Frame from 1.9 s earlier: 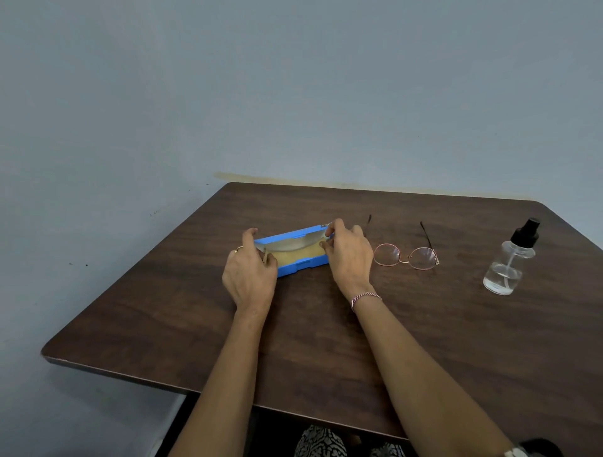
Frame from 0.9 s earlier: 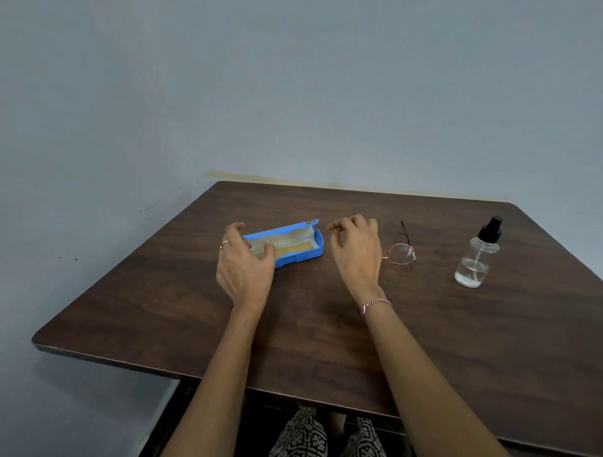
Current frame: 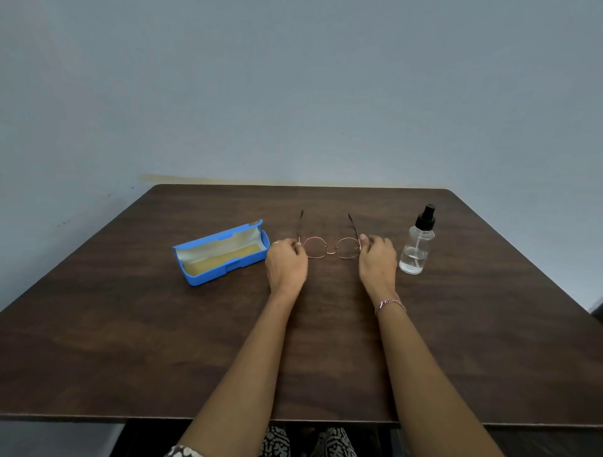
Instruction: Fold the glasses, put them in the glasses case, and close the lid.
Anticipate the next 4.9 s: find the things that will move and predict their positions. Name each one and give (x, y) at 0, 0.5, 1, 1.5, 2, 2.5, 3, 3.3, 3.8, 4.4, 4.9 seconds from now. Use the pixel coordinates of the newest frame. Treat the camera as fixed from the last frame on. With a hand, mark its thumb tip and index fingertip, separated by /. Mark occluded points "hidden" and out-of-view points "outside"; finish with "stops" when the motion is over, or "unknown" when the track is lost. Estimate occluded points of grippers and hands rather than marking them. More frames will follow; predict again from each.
round metal-framed glasses: (331, 247) (329, 246) (323, 239) (324, 241) (324, 238) (322, 235) (319, 235) (321, 236) (296, 237) (230, 251) (226, 247)
left hand: (295, 242)/(295, 241) (293, 245)/(296, 244) (290, 234)/(284, 222) (292, 234)/(287, 220) (291, 236)/(293, 228) (284, 237)/(286, 226) (274, 232)/(279, 223) (290, 235)/(284, 224) (263, 242)/(259, 231) (196, 260)/(190, 249) (193, 260)/(190, 249)
right hand: (366, 234)/(368, 238) (362, 246)/(357, 246) (351, 242)/(357, 228) (354, 243)/(349, 237) (354, 242)/(350, 235) (369, 226)/(356, 231) (356, 237)/(351, 235) (352, 236)/(348, 236) (327, 236)/(330, 226) (264, 243)/(261, 234) (262, 241)/(255, 234)

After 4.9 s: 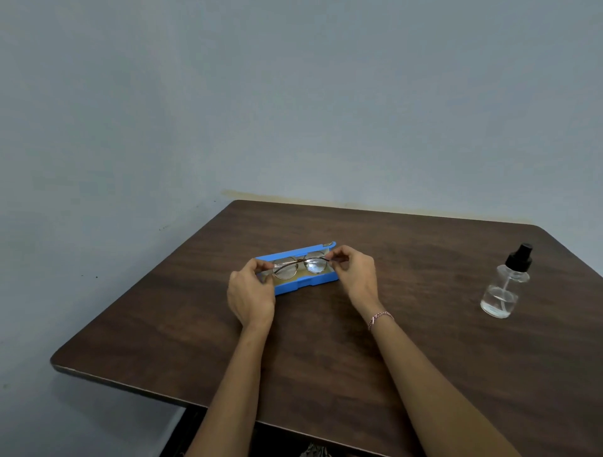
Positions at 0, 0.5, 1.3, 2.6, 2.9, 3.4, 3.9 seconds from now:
round metal-framed glasses: (301, 265) (298, 268) (301, 277) hidden hidden hidden hidden
left hand: (271, 274)/(270, 264) (265, 270)/(264, 261) (266, 273)/(270, 267) (285, 267)/(282, 258) (288, 268)/(281, 253) (291, 274)/(282, 256) (290, 277)/(281, 259)
right hand: (333, 262)/(327, 255) (329, 262)/(324, 249) (327, 265)/(327, 261) (319, 271)/(320, 253) (325, 272)/(321, 257) stops

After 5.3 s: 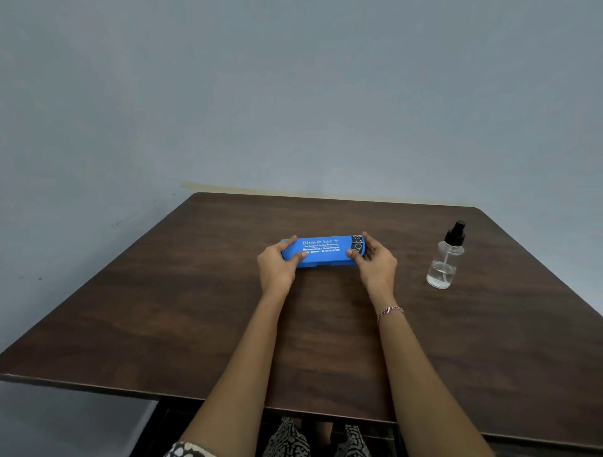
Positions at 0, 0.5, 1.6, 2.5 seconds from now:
clear spray bottle with black cap: (447, 258) (447, 258) (447, 258) (412, 251)
left hand: (305, 251)/(293, 234) (306, 250)/(296, 237) (441, 249)/(442, 218) (409, 251)/(406, 222)
right hand: (348, 252)/(365, 235) (353, 254)/(370, 243) (455, 246)/(458, 210) (429, 248)/(422, 215)

